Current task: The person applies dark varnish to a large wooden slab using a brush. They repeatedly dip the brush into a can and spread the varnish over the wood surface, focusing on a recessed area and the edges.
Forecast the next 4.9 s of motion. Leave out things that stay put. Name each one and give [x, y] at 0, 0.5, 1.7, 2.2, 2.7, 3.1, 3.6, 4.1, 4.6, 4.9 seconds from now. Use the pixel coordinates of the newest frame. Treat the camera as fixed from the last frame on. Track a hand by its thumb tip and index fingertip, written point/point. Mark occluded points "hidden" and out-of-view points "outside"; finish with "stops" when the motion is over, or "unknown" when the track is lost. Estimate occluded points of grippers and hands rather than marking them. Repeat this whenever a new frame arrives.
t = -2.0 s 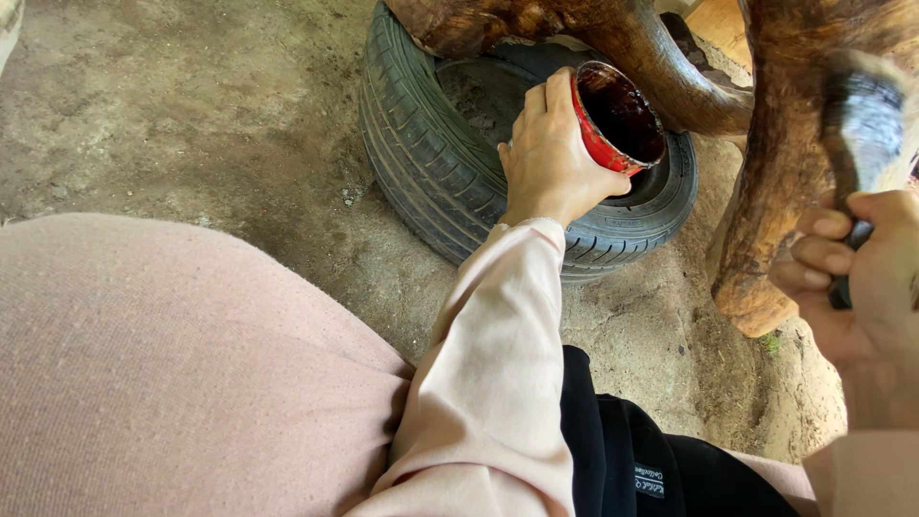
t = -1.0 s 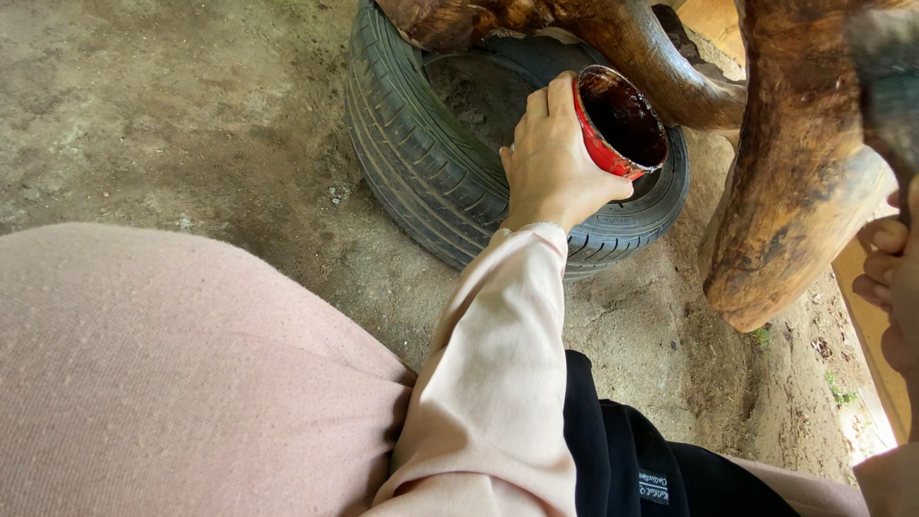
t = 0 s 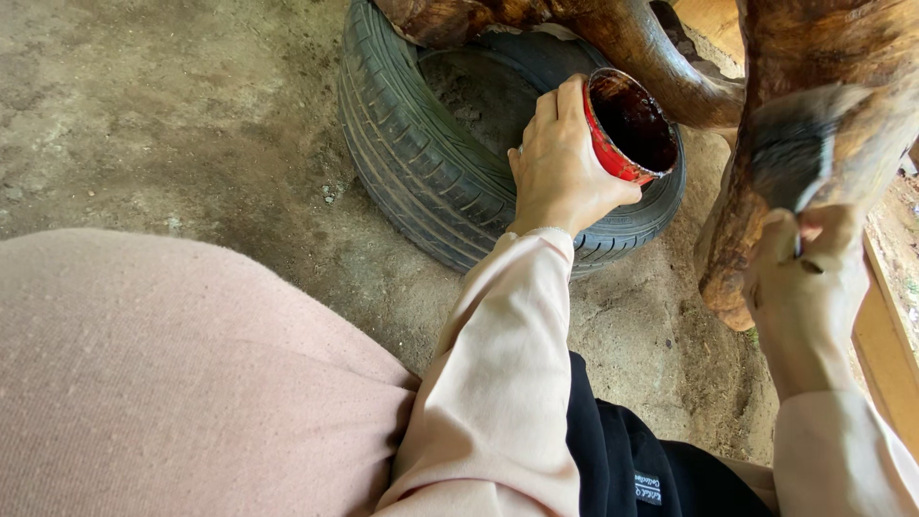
red and white varnish can: [625, 131] [630, 132] [629, 119] [629, 121] [642, 120] [648, 120] [654, 127] [605, 110] [536, 99] [544, 88]
dark-handled paintbrush: [793, 172] [819, 160] [729, 208] [718, 154] [726, 167] [757, 159] [740, 194] [676, 137] hidden hidden
left hand: [641, 196]/[580, 76] [642, 199]/[584, 78] [647, 185]/[582, 64] [644, 184]/[584, 69] [662, 180]/[593, 65] [666, 182]/[595, 69] [675, 186]/[599, 76] [638, 158]/[546, 61] [559, 164]/[479, 39] [566, 157]/[484, 13]
right hand: [779, 220]/[792, 230] [803, 211]/[822, 220] [701, 241]/[683, 255] [704, 180]/[685, 197] [727, 204]/[710, 214] [741, 182]/[735, 198] [734, 208]/[715, 221] [649, 117]/[632, 135] [537, 59]/[536, 81] [521, 25]/[505, 47]

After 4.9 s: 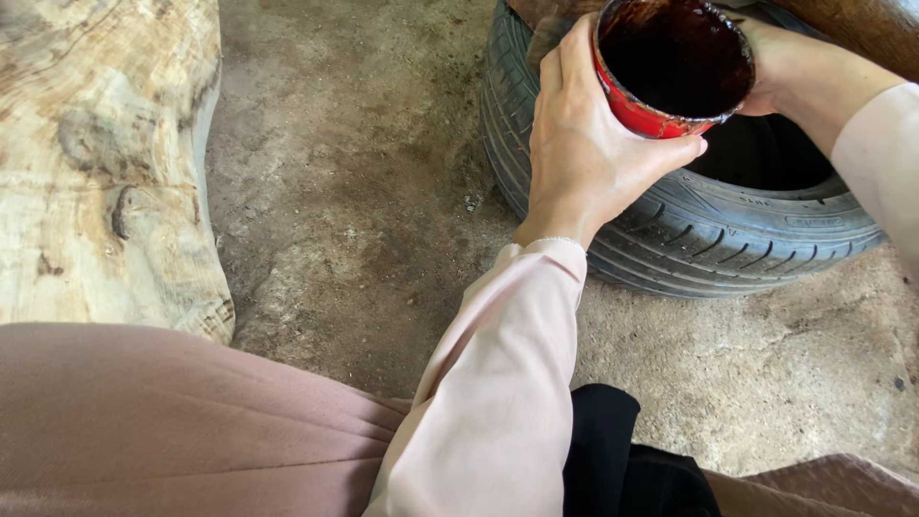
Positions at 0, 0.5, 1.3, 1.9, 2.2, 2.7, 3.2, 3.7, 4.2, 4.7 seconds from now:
red and white varnish can: [668, 69] [599, 30] outside outside outside outside outside outside outside outside
left hand: [698, 143]/[596, 4] [630, 107]/outside outside outside [552, 9]/outside outside outside outside outside outside
right hand: [649, 4]/[631, 32] [701, 41]/[685, 55] outside outside outside outside outside outside outside outside

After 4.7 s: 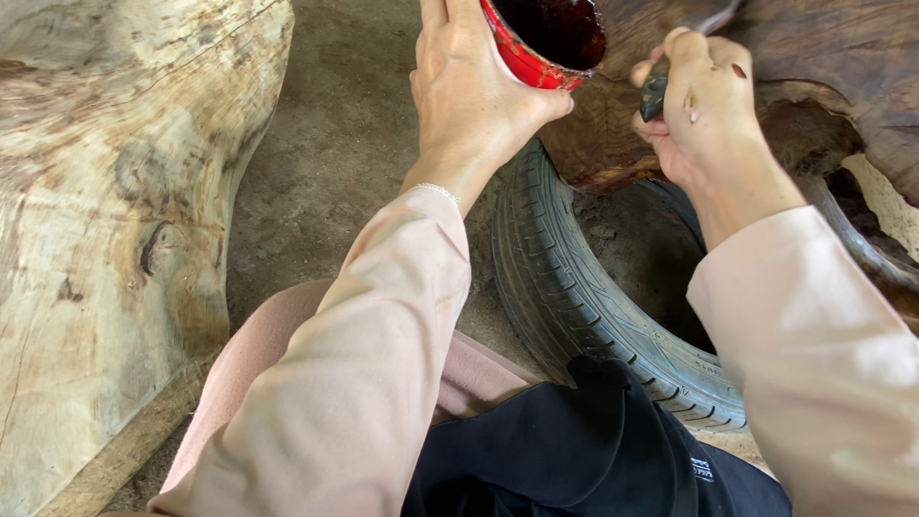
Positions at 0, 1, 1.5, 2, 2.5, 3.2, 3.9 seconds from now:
red and white varnish can: [543, 36] [540, 38] [544, 39] [547, 41] [560, 39] [569, 48] [583, 52]
dark-handled paintbrush: [675, 55] [683, 69] [653, 46] hidden hidden outside outside
left hand: [562, 105]/outside [564, 105]/outside [565, 101]/outside [569, 104]/outside [578, 113]/outside [580, 139]/outside [593, 144]/outside
right hand: [679, 29]/[666, 44] [689, 32]/[685, 43] [663, 7]/[659, 20] unknown

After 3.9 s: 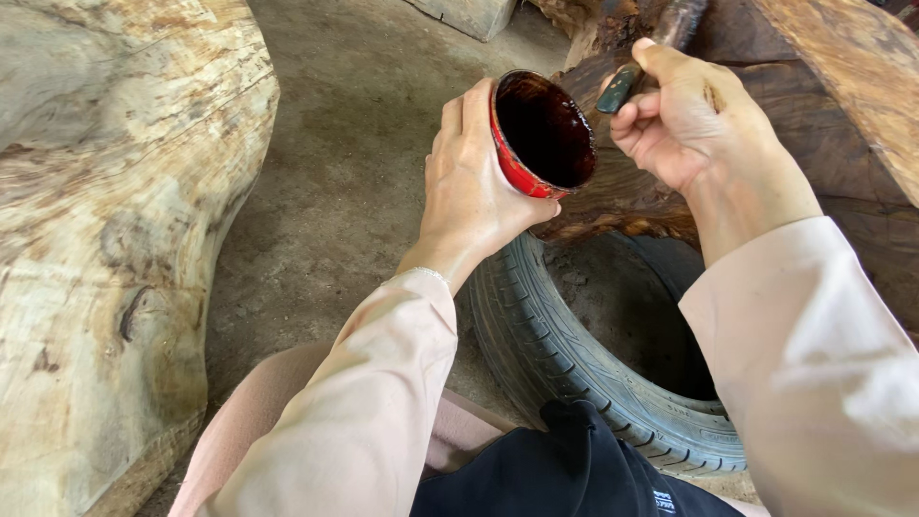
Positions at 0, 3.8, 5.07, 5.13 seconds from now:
red and white varnish can: [538, 136] [523, 122] [505, 108] [498, 108]
dark-handled paintbrush: [653, 50] hidden [590, 81] [583, 79]
left hand: [553, 210]/[489, 75] [544, 197]/[472, 66] [529, 166]/[436, 53] [528, 166]/[434, 50]
right hand: [649, 37]/[635, 62] outside/[649, 13] [605, 51]/[589, 68] [599, 31]/[585, 60]

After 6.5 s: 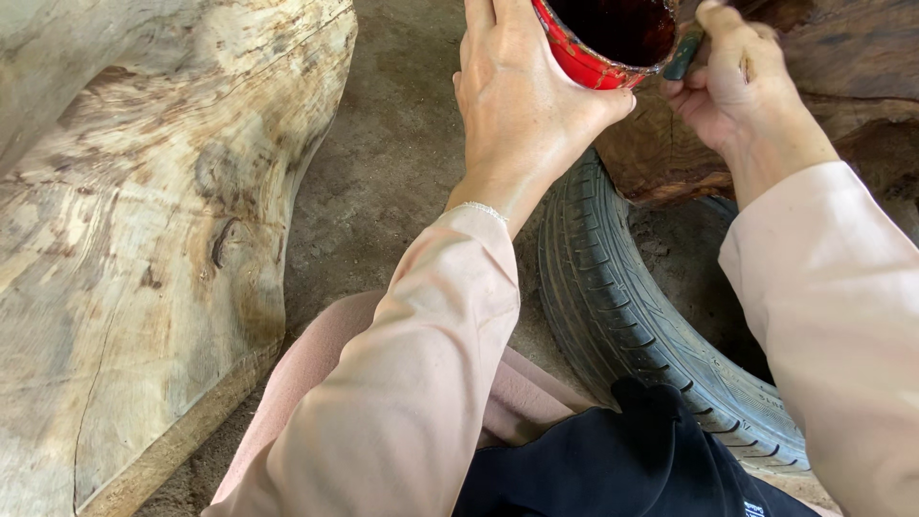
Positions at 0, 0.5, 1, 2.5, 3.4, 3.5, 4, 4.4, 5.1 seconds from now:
red and white varnish can: [606, 34] [624, 49] [656, 118] hidden hidden hidden hidden hidden hidden
left hand: [628, 96]/outside [644, 106]/outside [673, 197]/[593, 32] unknown
right hand: [711, 8]/[705, 32] [630, 20]/[601, 29] [628, 151]/[608, 156] unknown

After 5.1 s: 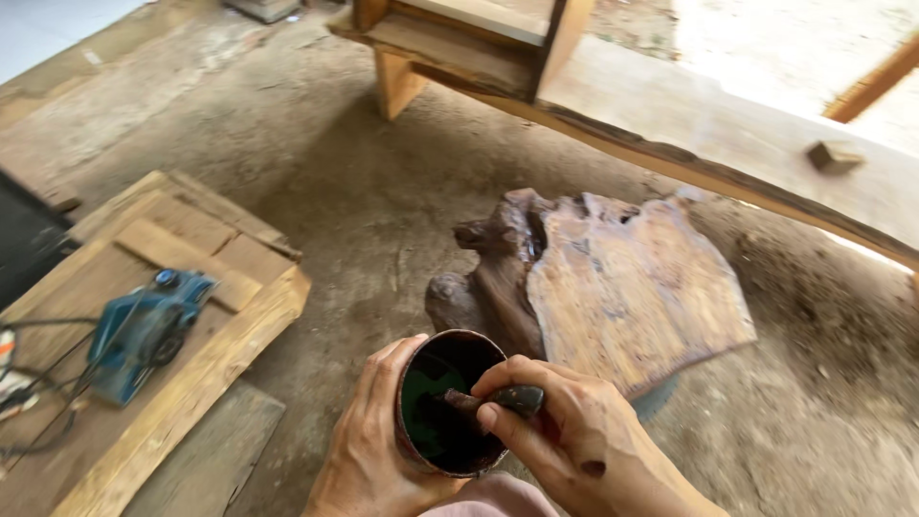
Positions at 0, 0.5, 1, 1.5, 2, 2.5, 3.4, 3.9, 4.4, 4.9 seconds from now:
red and white varnish can: [454, 404] [495, 453] [423, 474] outside outside outside [538, 478] [521, 462] [517, 451] [521, 443]
dark-handled paintbrush: [480, 405] [525, 450] [463, 483] outside outside outside [545, 466] [535, 467] [537, 454] [542, 452]
left hand: [476, 463]/[412, 333] outside/[457, 375] outside/[430, 397] outside/[518, 509] outside outside/[576, 513] [536, 509]/[536, 451] [526, 491]/[517, 440] [524, 480]/[513, 430] [530, 470]/[515, 419]
right hand: [488, 417]/[488, 398] [528, 457]/[534, 439] [459, 484]/[480, 478] outside outside outside [540, 462]/[546, 457] [532, 466]/[537, 455] [539, 445]/[545, 444] [552, 451]/[549, 446]

